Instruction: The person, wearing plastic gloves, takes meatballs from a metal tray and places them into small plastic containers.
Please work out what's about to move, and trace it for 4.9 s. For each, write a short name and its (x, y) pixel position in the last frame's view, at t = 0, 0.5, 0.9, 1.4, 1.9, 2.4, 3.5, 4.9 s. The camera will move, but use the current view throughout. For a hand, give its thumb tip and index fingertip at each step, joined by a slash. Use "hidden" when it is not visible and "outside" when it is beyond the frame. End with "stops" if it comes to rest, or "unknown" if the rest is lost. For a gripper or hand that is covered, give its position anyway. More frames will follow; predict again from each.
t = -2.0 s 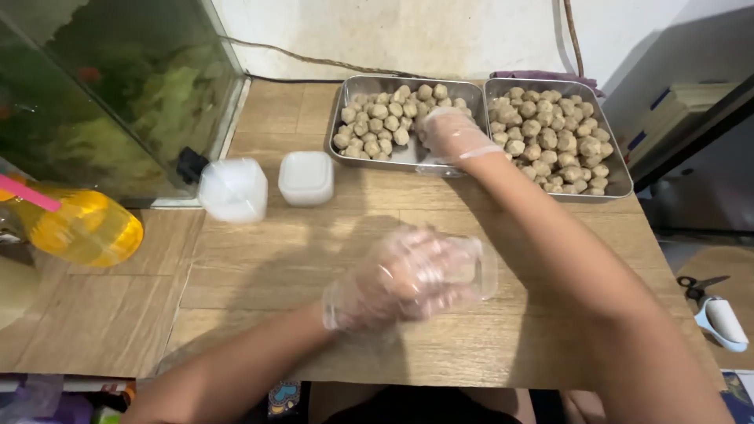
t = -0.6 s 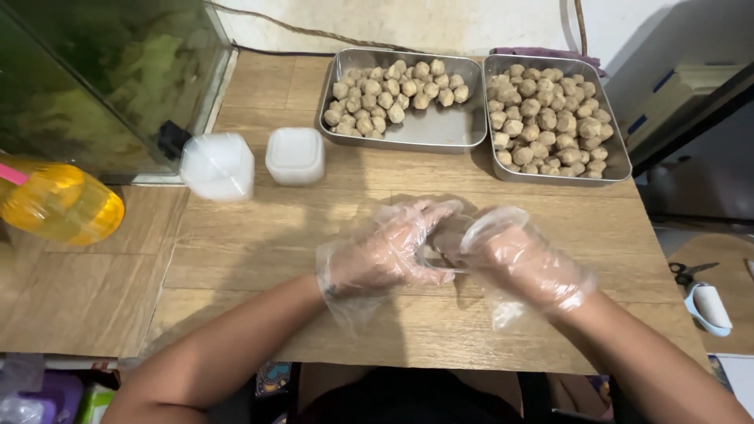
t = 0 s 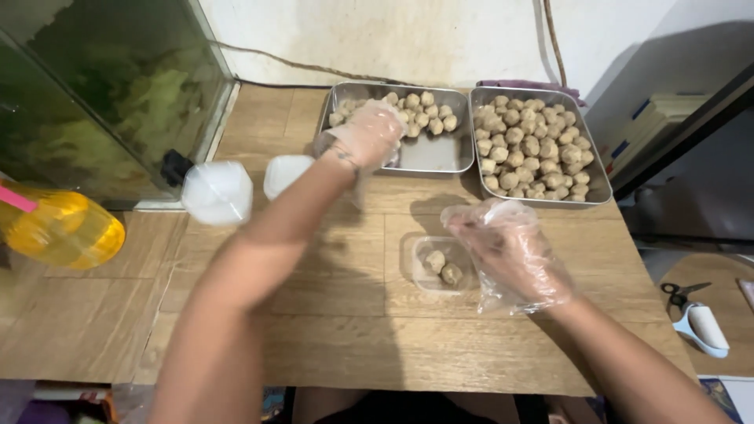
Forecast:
small clear plastic container: (441, 264) (441, 264) (441, 264) (441, 264) (441, 264) (441, 264) (444, 264) (588, 340)
translucent square lid: (289, 174) (289, 174) (289, 174) (289, 174) (289, 174) (295, 174) (443, 258) (588, 337)
left hand: (396, 131)/(392, 133) (399, 154)/(394, 154) (475, 178)/(464, 194) (439, 280)/(451, 246) (439, 227)/(445, 223) (308, 214)/(313, 133) (441, 297)/(445, 225) (442, 301)/(438, 295)
right hand: (484, 198)/(465, 199) (483, 190)/(501, 149) (483, 204)/(477, 171) (452, 270)/(449, 258) (477, 237)/(471, 233) (489, 202)/(484, 193) (450, 257)/(450, 227) (372, 172)/(370, 160)

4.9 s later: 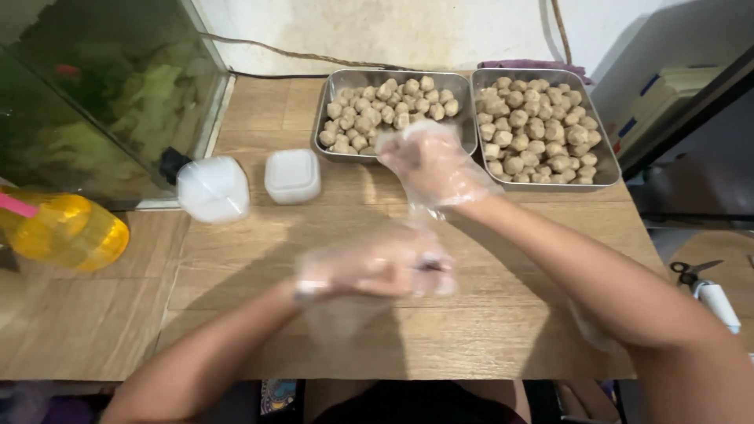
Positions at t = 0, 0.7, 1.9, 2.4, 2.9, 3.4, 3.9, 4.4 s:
small clear plastic container: hidden (213, 185) (449, 248) (452, 240) (448, 233) (450, 231) (451, 247) (444, 227)
left hand: (446, 288)/(443, 283) (205, 211)/(191, 242) (447, 289)/(442, 276) (437, 262)/(432, 255) (435, 256)/(432, 248) (435, 269)/(433, 232) (440, 266)/(430, 249) (436, 268)/(428, 237)
right hand: (372, 161)/(370, 149) (495, 186)/(470, 177) (404, 135)/(418, 133) (424, 155)/(431, 144) (447, 202)/(463, 206) (419, 137)/(428, 127) (438, 228)/(444, 231) (443, 106)/(448, 111)

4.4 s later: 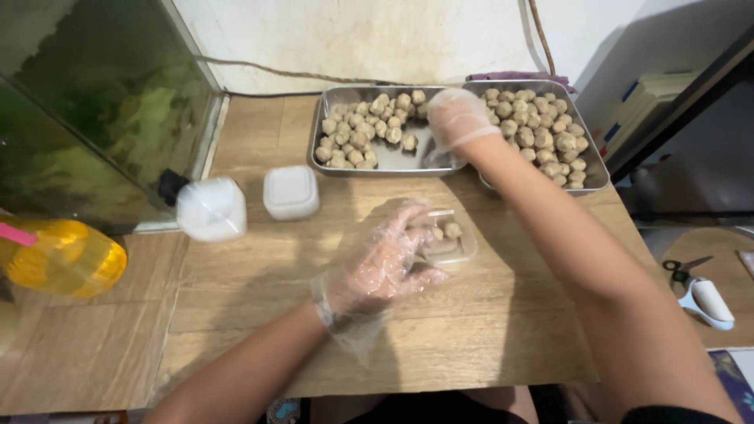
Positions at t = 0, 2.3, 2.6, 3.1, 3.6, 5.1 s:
small clear plastic container: (447, 238) (454, 238) (454, 238) (454, 238) (454, 238) (504, 261)
translucent square lid: (290, 187) (290, 187) (297, 187) (296, 184) (382, 195) (506, 256)
left hand: (440, 278)/(431, 249) (323, 226)/(324, 168) (294, 228)/(287, 176) (295, 220)/(298, 157) (392, 227)/(406, 184) (488, 269)/(480, 243)
right hand: (436, 120)/(442, 124) (551, 167)/(499, 171) (546, 168)/(517, 164) (518, 167)/(524, 153) (509, 183)/(513, 172) (493, 150)/(501, 165)

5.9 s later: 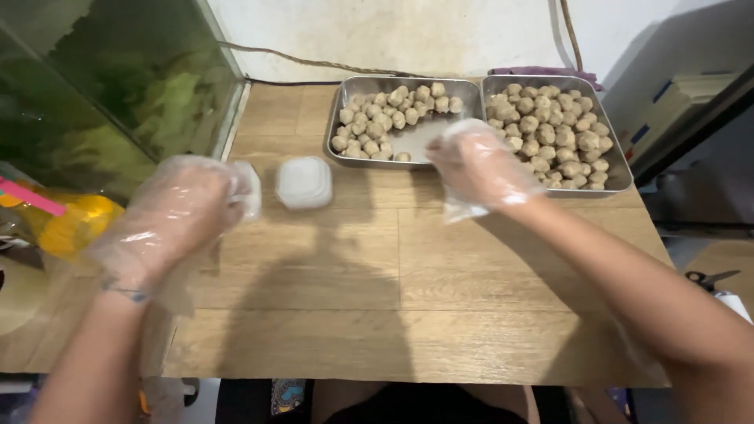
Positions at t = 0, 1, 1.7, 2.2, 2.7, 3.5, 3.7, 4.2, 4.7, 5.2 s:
small clear plastic container: (236, 191) (242, 172) (452, 238) (455, 231) (454, 231) (458, 231) (455, 232) stops
meatball: hidden hidden hidden hidden hidden hidden hidden (451, 136) (439, 248) (439, 248)
left hand: (238, 203)/(227, 212) (253, 168)/(248, 224) (441, 266)/(443, 249) (444, 265)/(438, 254) (379, 131)/(374, 134) (440, 180)/(436, 183) (407, 144)/(396, 132) (451, 156)/(459, 139) (410, 154)/(411, 156) (349, 179)/(366, 161)
right hand: (432, 208)/(475, 172) (513, 214)/(510, 186) (407, 151)/(409, 145) (483, 218)/(462, 210) (517, 167)/(511, 157) (463, 207)/(465, 202) (461, 210)/(461, 201) (470, 209)/(468, 199) (465, 212)/(464, 204) (471, 221)/(483, 227)

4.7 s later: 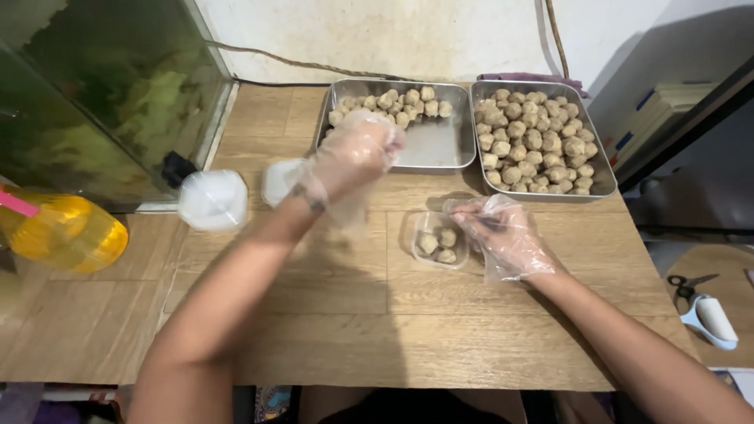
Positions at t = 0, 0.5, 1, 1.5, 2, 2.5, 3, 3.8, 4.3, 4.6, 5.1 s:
small clear plastic container: (441, 239) (442, 242) (441, 245) (437, 246) (440, 245) (446, 245) (449, 255) (578, 303) hidden hidden hidden
translucent square lid: (284, 180) (284, 180) (284, 180) (294, 186) (334, 188) (445, 240) (448, 250) (576, 299) hidden hidden hidden
left hand: (399, 158)/(400, 160) (338, 183)/(355, 165) (427, 241)/(432, 236) (290, 238)/(319, 159) (280, 222)/(335, 215) (441, 297)/(458, 205) (431, 262)/(433, 243) (461, 269)/(466, 246) (241, 153)/(228, 231) (209, 170)/(220, 187) (198, 185)/(217, 185)
right hand: (453, 216)/(453, 208) (460, 225)/(471, 231) (450, 224)/(455, 220) (449, 222)/(447, 212) (451, 220)/(448, 212) (463, 218)/(456, 221) (433, 226)/(435, 212) (423, 171)/(423, 165) (384, 152)/(372, 143) (441, 201)/(433, 194) (508, 195)/(474, 200)

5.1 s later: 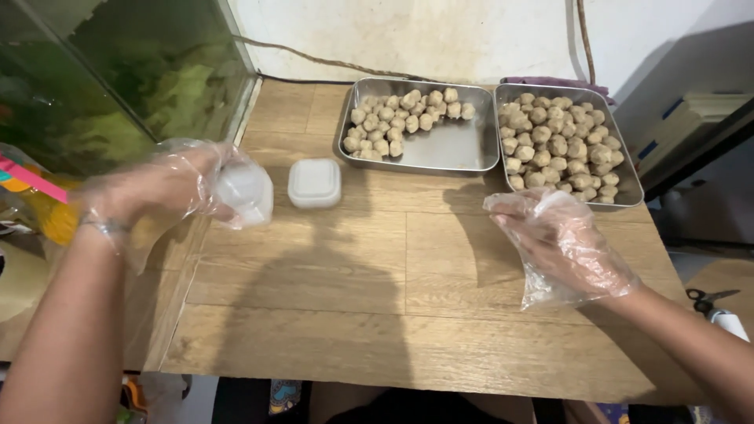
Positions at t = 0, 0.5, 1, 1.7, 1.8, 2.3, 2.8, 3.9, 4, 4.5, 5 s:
small clear plastic container: (244, 192) (439, 254) (463, 264) (463, 264) (463, 264) (468, 267) (465, 262) stops
left hand: (232, 180)/(249, 180) (438, 293)/(417, 271) (423, 205)/(420, 166) (381, 150)/(376, 140) (384, 145)/(377, 137) (476, 277)/(479, 263) (462, 218)/(473, 233) (479, 273)/(481, 267) (474, 260)/(475, 265) (354, 176)/(353, 160) (453, 225)/(458, 219)
right hand: (538, 203)/(503, 207) (457, 155)/(443, 162) (405, 164)/(411, 155) (447, 237)/(437, 226) (466, 233)/(455, 225) (473, 261)/(475, 261) (474, 241)/(478, 250) (488, 218)/(490, 204) (500, 226)/(511, 219) (490, 236)/(494, 228) (462, 248)/(463, 243)

